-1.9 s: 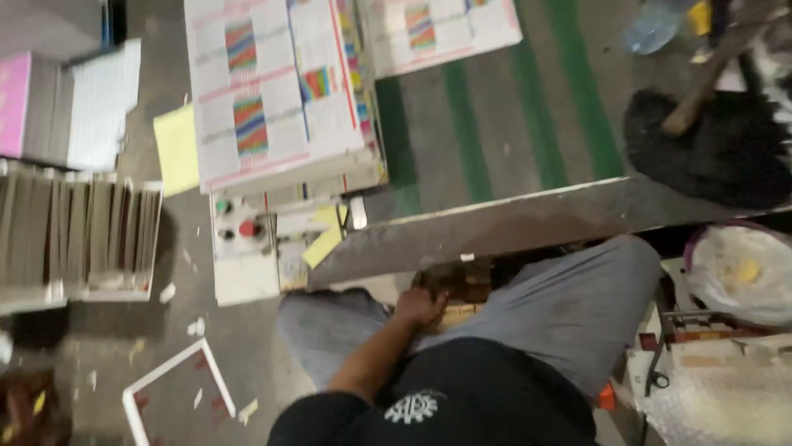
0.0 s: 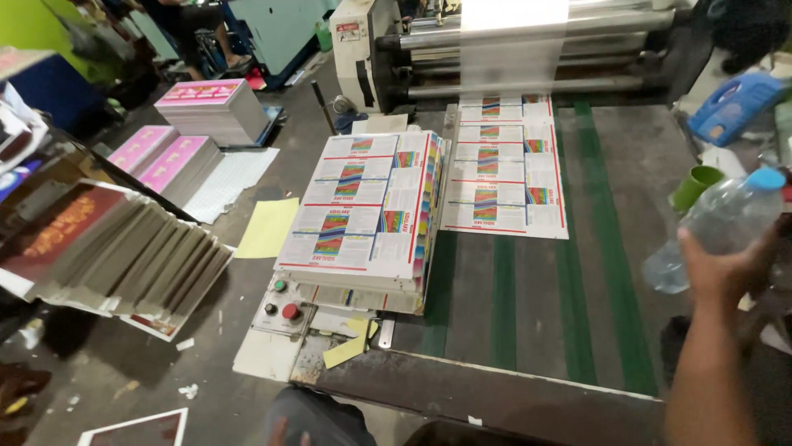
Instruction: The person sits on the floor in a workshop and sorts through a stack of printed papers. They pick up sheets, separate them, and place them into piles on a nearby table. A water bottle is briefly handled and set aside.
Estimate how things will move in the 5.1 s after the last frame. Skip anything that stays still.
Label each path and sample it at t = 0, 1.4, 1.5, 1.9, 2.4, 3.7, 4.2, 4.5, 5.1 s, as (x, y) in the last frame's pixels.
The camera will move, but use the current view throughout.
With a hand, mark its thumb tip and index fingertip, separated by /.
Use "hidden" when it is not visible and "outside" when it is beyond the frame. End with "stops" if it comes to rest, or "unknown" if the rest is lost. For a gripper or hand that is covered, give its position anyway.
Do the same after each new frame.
clear plastic water bottle: (718, 229) (510, 443) outside outside outside (658, 270) hidden hidden hidden
right hand: (687, 243)/(773, 229) (511, 383)/(468, 404) (508, 385)/(466, 405) (514, 407)/(469, 416) (536, 432)/(489, 433) (647, 281)/(670, 268) unknown

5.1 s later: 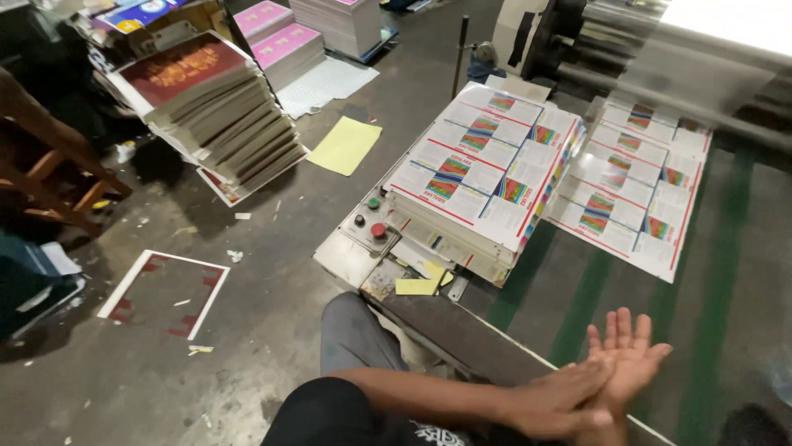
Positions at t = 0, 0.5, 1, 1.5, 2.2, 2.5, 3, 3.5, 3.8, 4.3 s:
left hand: (598, 410)/(606, 366) (606, 381)/(588, 337) (569, 445)/(599, 396) outside/(607, 421) (582, 352)/(589, 297) (585, 404)/(591, 341) (594, 420)/(603, 361) (652, 409)/(651, 346) (573, 386)/(608, 299) (576, 367)/(585, 303)
right hand: (657, 351)/(627, 314) (609, 348)/(561, 318) (616, 362)/(564, 329) (635, 360)/(590, 327) (593, 391)/(558, 339) (611, 372)/(593, 316) (648, 344)/(631, 294) (696, 354)/(666, 297) (570, 378)/(559, 333) unknown

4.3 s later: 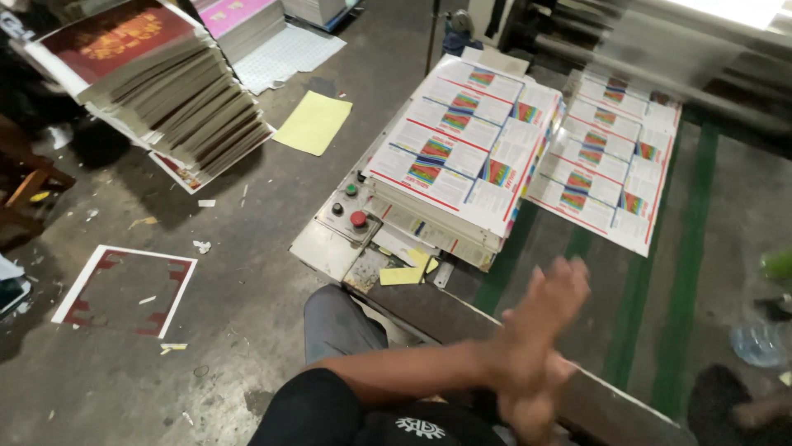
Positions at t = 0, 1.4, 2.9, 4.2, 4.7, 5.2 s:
printed label sheet: (464, 136) (469, 144) (573, 332) (584, 288) (595, 266) (601, 249)
left hand: (571, 355)/(579, 291) (457, 230)/(460, 212) (351, 217)/(336, 211) stops

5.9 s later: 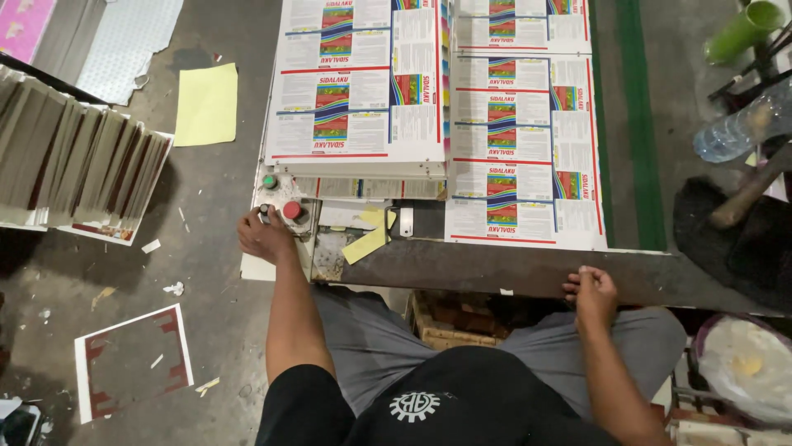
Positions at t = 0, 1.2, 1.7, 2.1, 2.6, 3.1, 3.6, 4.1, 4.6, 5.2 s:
printed label sheet: (359, 77) (359, 77) (359, 77) (359, 77) (359, 77) (324, 86) (370, 183) (523, 180) (545, 172) (536, 75)
printed label sheet: hidden hidden hidden hidden hidden hidden (344, 67) (344, 67) (344, 67) (372, 50)
left hand: (272, 209)/(258, 211) (271, 209)/(257, 210) (270, 207)/(257, 211) (270, 207)/(257, 209) (274, 198)/(248, 200) (381, 188)/(363, 153) (431, 249)/(433, 229) (406, 180)/(403, 155) (389, 161)/(380, 147) (370, 157)/(374, 152)
right hand: (584, 268)/(582, 269) (581, 271)/(580, 269) (579, 269)/(579, 266) (578, 267)/(578, 265) (579, 265)/(577, 263) (558, 275)/(553, 277) (472, 247)/(466, 231) (583, 268)/(589, 247) (582, 255)/(581, 246) (560, 147)/(556, 140)

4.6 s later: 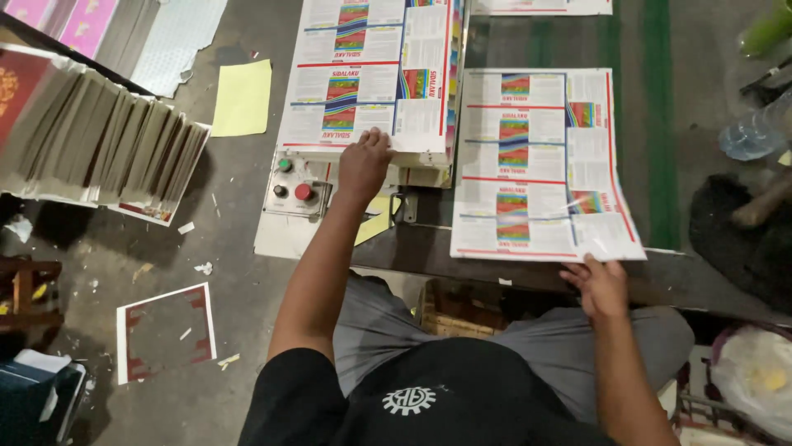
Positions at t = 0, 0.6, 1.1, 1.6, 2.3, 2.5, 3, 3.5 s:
printed label sheet: (541, 164) (540, 67) (525, 36) stops
printed label sheet: (371, 68) (369, 36) (324, 53) (364, 202) (532, 205) (535, 198) (539, 130) (438, 144)
printed label sheet: hidden hidden hidden (277, 78) (277, 78) (357, 76) (368, 63) (324, 70)
left hand: (391, 152)/(383, 138) (372, 148)/(376, 143) (380, 144)/(378, 142) (467, 271)/(466, 254) (376, 164)/(373, 146) (369, 152)/(374, 150) (369, 146)/(370, 150) (363, 149)/(365, 153)
right hand: (589, 255)/(590, 246) (573, 144)/(569, 137) (520, 236)/(511, 230) (506, 245)/(502, 235) (612, 298)/(625, 277) (601, 298)/(609, 281) (577, 205)/(577, 198) (537, 247)/(529, 245)

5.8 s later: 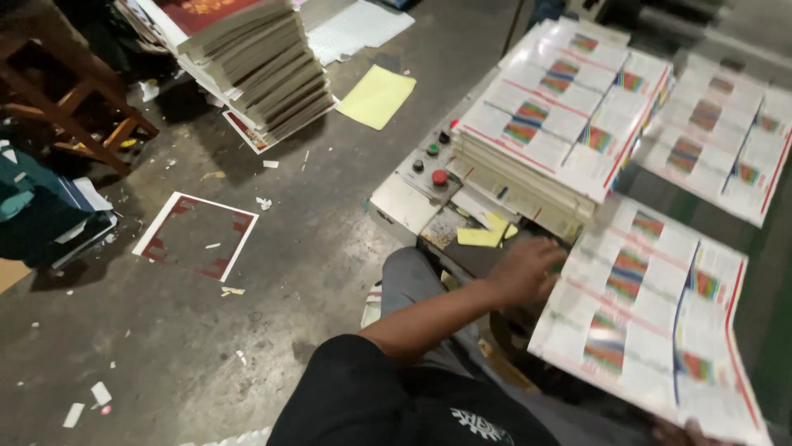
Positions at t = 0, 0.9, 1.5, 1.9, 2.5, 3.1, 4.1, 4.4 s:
printed label sheet: hidden (670, 241) (710, 192) (730, 174) (749, 113) stops
printed label sheet: (567, 105) (567, 105) (572, 100) (575, 100) (570, 98) (567, 120) (629, 230) (644, 257)
printed label sheet: hidden hidden hidden hidden hidden outside outside (760, 25)
left hand: (554, 280)/(562, 256) (539, 202)/(552, 169) (557, 171)/(552, 173) (546, 174)/(547, 173) (548, 176)/(547, 173) (562, 211)/(570, 200) (541, 195)/(538, 162) (538, 190)/(526, 176)

